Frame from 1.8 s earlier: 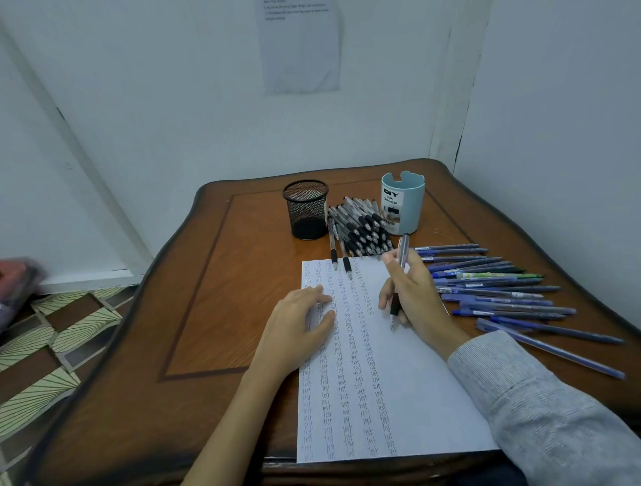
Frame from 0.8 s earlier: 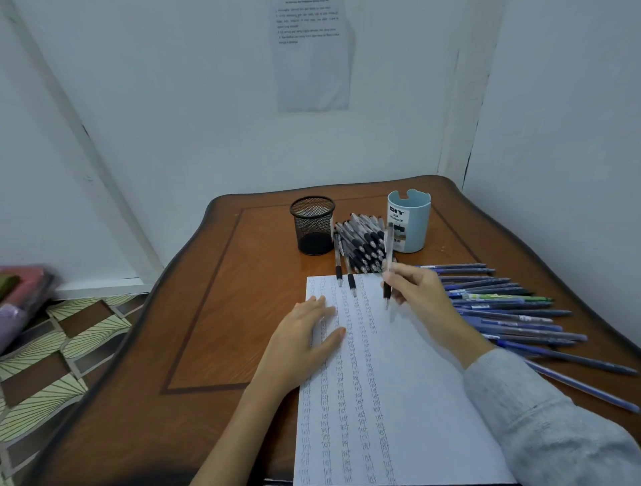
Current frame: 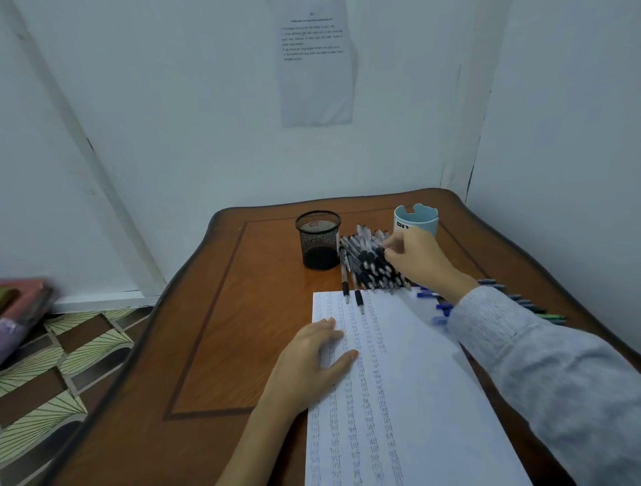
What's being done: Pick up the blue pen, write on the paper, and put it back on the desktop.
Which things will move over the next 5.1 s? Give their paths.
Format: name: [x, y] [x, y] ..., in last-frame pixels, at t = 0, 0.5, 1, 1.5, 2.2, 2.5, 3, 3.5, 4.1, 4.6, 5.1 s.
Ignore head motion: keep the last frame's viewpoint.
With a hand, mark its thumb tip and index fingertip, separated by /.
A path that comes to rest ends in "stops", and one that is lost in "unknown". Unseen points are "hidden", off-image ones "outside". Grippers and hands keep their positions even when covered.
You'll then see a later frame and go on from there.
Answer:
light blue translucent pen: [586, 403] [586, 403] [586, 403] [586, 403] [539, 389] [530, 382] [522, 377] [498, 295] [459, 321] [447, 318] [448, 318]
translucent blue pen cap: [510, 370] [510, 370] [510, 370] [502, 366] [488, 360] [471, 356] [458, 352] [467, 350] stops
left hand: [357, 351]/[347, 324] [368, 367]/[352, 337] [374, 375]/[359, 332] [374, 380]/[363, 331] [379, 387]/[373, 337] [381, 387]/[379, 345] [409, 379]/[406, 340] [404, 372]/[398, 346] [399, 378]/[395, 342] stops
right hand: [389, 248]/[383, 247] [417, 389]/[404, 344] [431, 384]/[416, 344] [460, 372]/[455, 374] [508, 372]/[499, 360] [482, 358]/[485, 358] [459, 354]/[475, 338] [476, 313]/[456, 282] [395, 304]/[413, 323] [407, 325]/[418, 339] [408, 327]/[419, 341]

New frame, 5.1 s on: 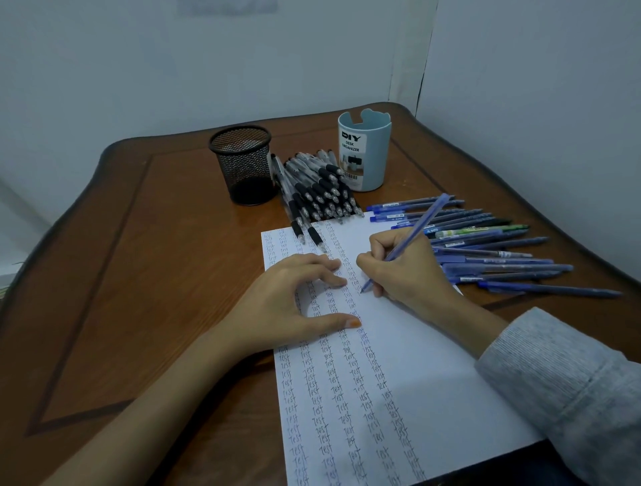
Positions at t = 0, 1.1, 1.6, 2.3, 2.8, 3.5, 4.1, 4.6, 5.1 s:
light blue translucent pen: [407, 243] [410, 239] [558, 220] [552, 228] [509, 229] [488, 239] [478, 218] [445, 228] [411, 175]
translucent blue pen cap: [440, 277] [440, 277] [440, 277] [452, 279] [434, 258] [426, 254] [453, 272] hidden hidden
left hand: [356, 321]/[349, 283] [355, 319]/[348, 281] [359, 301]/[348, 284] [430, 275]/[426, 271] [421, 260]/[425, 249] [416, 261]/[419, 252] [301, 254]/[289, 243] [308, 263]/[292, 247] [310, 261]/[292, 245]
right hand: [362, 259]/[376, 274] [366, 251]/[376, 266] [481, 224]/[484, 232] [508, 216]/[499, 237] [462, 221]/[452, 243] [435, 240]/[424, 249] [449, 234]/[439, 218] [422, 231]/[416, 222] [410, 175]/[412, 169]

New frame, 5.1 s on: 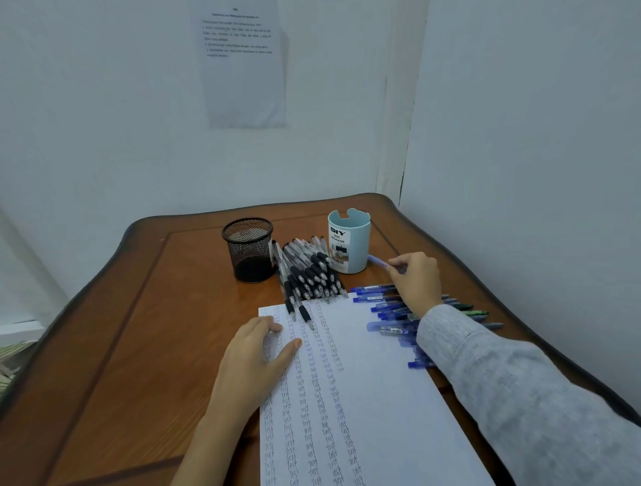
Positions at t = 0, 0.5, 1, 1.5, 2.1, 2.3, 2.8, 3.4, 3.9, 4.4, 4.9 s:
blue retractable pen: [386, 287] [386, 287] [386, 287] [393, 290] [380, 272] [375, 299] [383, 338] [406, 328] [382, 324] stops
left hand: [298, 338]/[284, 322] [298, 337]/[285, 321] [299, 337]/[284, 322] [297, 340]/[284, 327] [298, 339]/[284, 325] [296, 338]/[283, 321] [296, 342]/[288, 325] [334, 387]/[324, 354] stops
right hand: [387, 263]/[389, 257] [374, 259]/[383, 260] [392, 264]/[392, 271] [404, 289]/[396, 287] [402, 297]/[368, 259] [346, 305]/[369, 314] [330, 355]/[376, 355] [340, 325]/[363, 345] [326, 324]/[359, 347] [344, 341]/[358, 354] [345, 343]/[359, 352]

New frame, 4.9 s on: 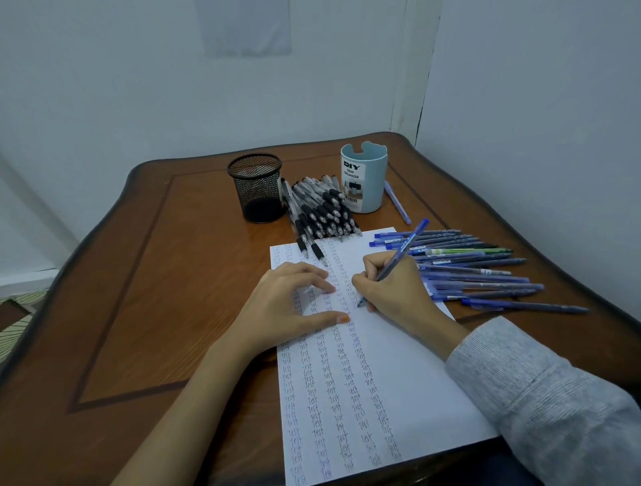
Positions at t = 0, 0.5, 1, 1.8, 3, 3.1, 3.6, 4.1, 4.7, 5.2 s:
blue retractable pen: [395, 261] [396, 261] [396, 260] [383, 261] [399, 202] [418, 183] [404, 197] stops
blue retractable pen: [418, 233] [418, 233] [418, 233] [418, 233] [418, 233] [418, 233] [418, 233] [418, 234] [399, 233] [389, 285]
left hand: [346, 316]/[339, 289] [346, 317]/[339, 289] [346, 317]/[339, 289] [332, 293]/[327, 284] [331, 290]/[327, 279] stops
right hand: [360, 278]/[375, 285] [361, 279]/[374, 286] [363, 276]/[377, 285] [357, 248]/[356, 235] [388, 223]/[389, 192] [409, 198]/[412, 176] [403, 202]/[409, 198] [399, 227]/[395, 223] [338, 244]/[379, 236] [340, 261]/[346, 260]

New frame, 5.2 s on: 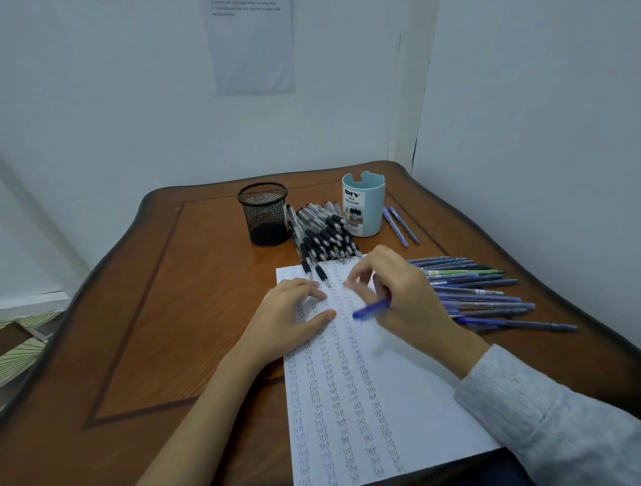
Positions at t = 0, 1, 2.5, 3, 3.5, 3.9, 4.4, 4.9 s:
blue retractable pen: [389, 304] [398, 285] [402, 284] [386, 287] [376, 295] [379, 302] [416, 236] [415, 223]
right hand: [343, 281]/[349, 280] [369, 298]/[383, 308] [368, 297]/[383, 306] [369, 259]/[365, 281] [362, 267]/[354, 295] [373, 283]/[349, 275] [406, 233]/[405, 224] [411, 218]/[412, 215]

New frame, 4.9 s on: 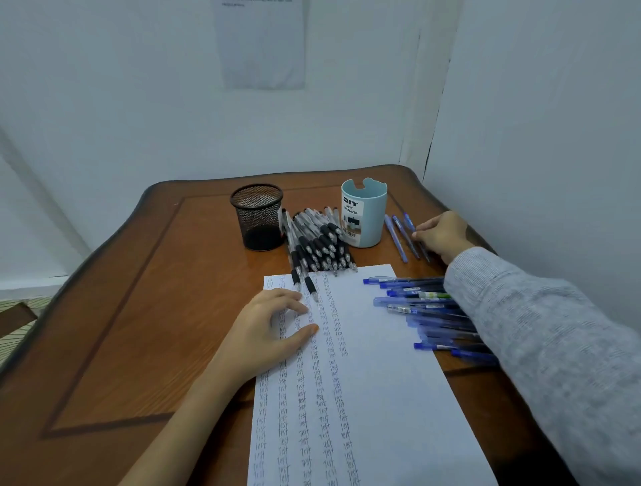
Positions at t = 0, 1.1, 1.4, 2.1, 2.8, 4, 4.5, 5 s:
blue retractable pen: [407, 280] [399, 282] [385, 283] [362, 358] [390, 309] [388, 312] [393, 312] [394, 308]
left hand: [315, 329]/[311, 312] [316, 327]/[309, 314] [316, 326]/[308, 314] [317, 331]/[313, 319] [326, 349]/[320, 323] stops
right hand: [414, 230]/[416, 227] [372, 276]/[369, 274] [331, 277]/[348, 278] [310, 349]/[317, 337] [338, 295]/[365, 327] [355, 322]/[368, 335] [359, 321]/[371, 333] [359, 316]/[374, 332]

